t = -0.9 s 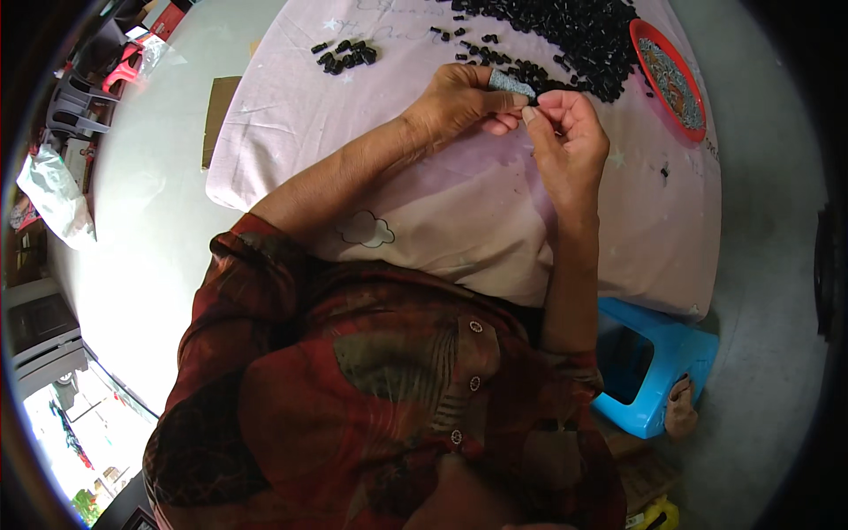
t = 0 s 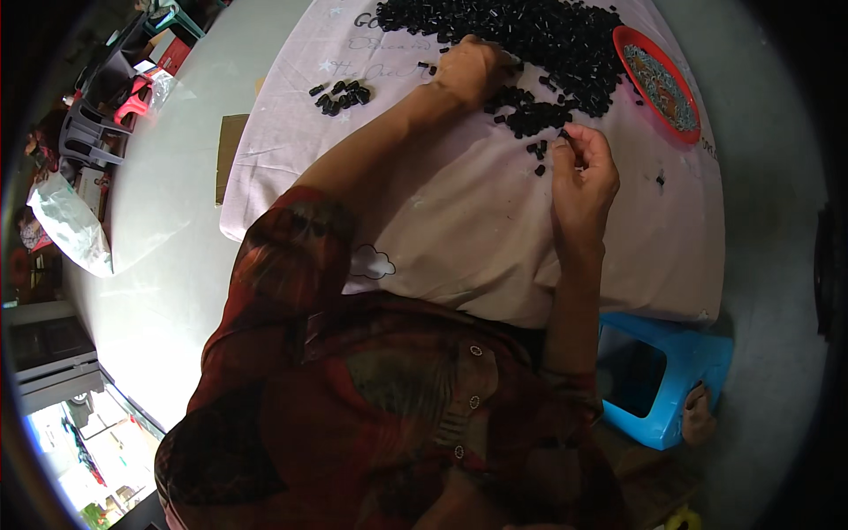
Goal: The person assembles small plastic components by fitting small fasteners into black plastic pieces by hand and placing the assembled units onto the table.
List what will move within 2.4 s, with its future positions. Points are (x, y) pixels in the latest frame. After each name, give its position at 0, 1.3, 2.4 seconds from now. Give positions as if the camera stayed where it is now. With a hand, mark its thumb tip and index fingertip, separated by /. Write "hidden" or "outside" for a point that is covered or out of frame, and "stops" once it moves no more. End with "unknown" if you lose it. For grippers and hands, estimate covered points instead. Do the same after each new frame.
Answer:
small black plastic piece: hidden (513, 84) (541, 122)
small metal fastener: (563, 134) (557, 124) (543, 126)
left hand: (508, 66)/(512, 51) (507, 75)/(506, 90) (522, 112)/(527, 126)
right hand: (559, 141)/(565, 130) (555, 134)/(559, 122) (542, 131)/(551, 121)

